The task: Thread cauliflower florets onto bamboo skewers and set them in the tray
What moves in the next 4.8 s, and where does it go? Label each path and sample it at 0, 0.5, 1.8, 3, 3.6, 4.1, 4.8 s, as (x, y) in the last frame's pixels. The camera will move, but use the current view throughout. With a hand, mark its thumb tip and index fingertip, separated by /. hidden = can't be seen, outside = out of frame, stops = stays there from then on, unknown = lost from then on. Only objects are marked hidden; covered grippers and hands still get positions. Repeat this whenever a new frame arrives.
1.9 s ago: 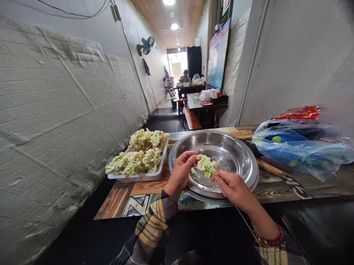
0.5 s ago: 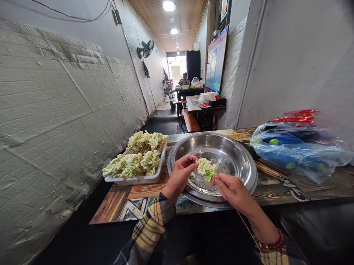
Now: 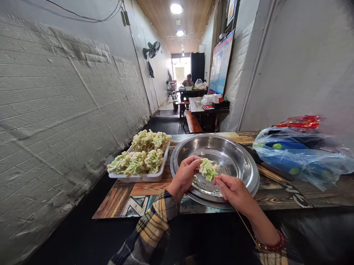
bamboo skewer with cauliflower florets: (209, 169) (209, 171) (208, 171) (218, 162) (224, 158) (224, 157) (228, 157)
left hand: (203, 160)/(203, 164) (203, 162)/(202, 165) (204, 163)/(202, 164) (201, 150)/(204, 153) (228, 162)/(222, 152) (228, 159)/(217, 149) (234, 160)/(224, 153)
right hand: (216, 180)/(213, 188) (217, 181)/(214, 189) (215, 181)/(215, 190) (225, 174)/(219, 179) (228, 172)/(221, 177) (228, 172)/(222, 177) (233, 173)/(225, 179)

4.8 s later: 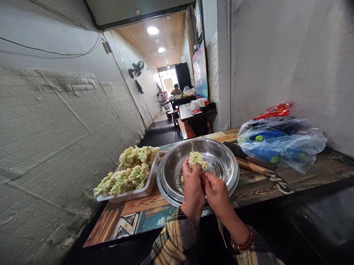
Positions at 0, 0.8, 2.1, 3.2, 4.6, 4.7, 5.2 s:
left hand: (201, 164)/(194, 159) (191, 160)/(186, 156) (190, 157)/(189, 156) (191, 159)/(189, 161) (181, 187)/(182, 185) (181, 187)/(183, 187) (183, 161)/(184, 161)
right hand: (204, 176)/(199, 183) (201, 176)/(196, 182) (201, 178)/(198, 182) (202, 178)/(197, 183) (207, 173)/(205, 177) stops

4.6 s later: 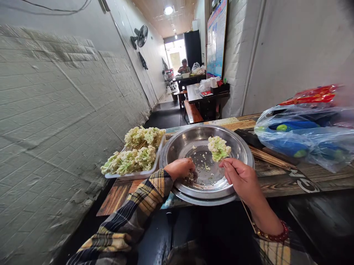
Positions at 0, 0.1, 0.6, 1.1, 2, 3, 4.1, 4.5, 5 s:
bamboo skewer with cauliflower florets: (219, 149) (219, 149) (218, 149) (219, 150) (220, 148) (211, 154) (204, 160) stops
small cauliflower floret: hidden hidden hidden hidden (201, 141) (194, 149) (194, 144) stops
left hand: (189, 173)/(191, 172) (189, 173)/(191, 173) (195, 147)/(194, 147) (194, 137)/(195, 138) (200, 144)/(198, 148) (197, 150)/(199, 148) (194, 145)/(193, 145) (194, 147)/(193, 147) (194, 146)/(193, 148)
right hand: (225, 163)/(219, 166) (225, 163)/(219, 166) (224, 163)/(218, 166) (224, 164)/(219, 166) (226, 162)/(220, 166) (219, 168)/(213, 172) (212, 173)/(208, 179) stops

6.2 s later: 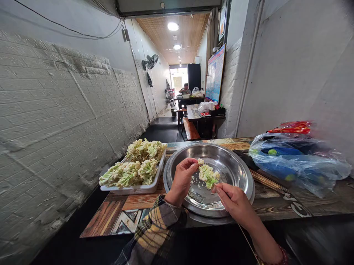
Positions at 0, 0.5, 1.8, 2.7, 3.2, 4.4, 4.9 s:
bamboo skewer with cauliflower florets: (209, 176) (209, 177) (210, 176) (212, 175) (210, 172) (198, 179) (196, 181)
small cauliflower floret: (200, 162) (200, 164) (203, 163) (206, 160) (204, 160) (190, 169) (189, 170)
left hand: (199, 164)/(199, 164) (199, 166)/(199, 167) (205, 164)/(207, 167) (205, 161)/(208, 162) (192, 159)/(201, 162) (188, 168)/(192, 172) (189, 168)/(193, 175)
right hand: (216, 188)/(212, 194) (216, 189)/(213, 197) (217, 189)/(216, 199) (218, 187)/(214, 193) (218, 187)/(213, 193) (211, 201)/(210, 200) unknown

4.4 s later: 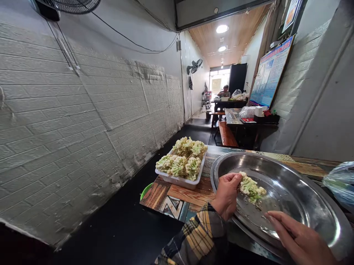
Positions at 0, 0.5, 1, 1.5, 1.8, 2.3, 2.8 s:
bamboo skewer with cauliflower florets: (252, 190) (251, 191) (251, 190) (245, 174) (222, 160) (206, 157) (194, 149)
small cauliflower floret: (243, 176) (242, 176) (243, 175) (238, 162) (219, 150) hidden hidden
left hand: (244, 174)/(246, 180) (243, 175)/(245, 183) (243, 173)/(245, 181) (229, 174)/(232, 174) (221, 187)/(220, 191) (202, 190)/(200, 194) (181, 177)/(182, 181)

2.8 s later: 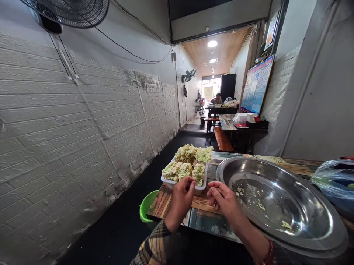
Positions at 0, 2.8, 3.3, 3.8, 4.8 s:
stacked stainless steel basins: (276, 200) (276, 200) (276, 200) (260, 181) (255, 166)
left hand: (194, 181)/(195, 186) (266, 207)/(254, 184) (267, 211)/(252, 189) (255, 188)/(247, 176) (272, 220)/(281, 209)

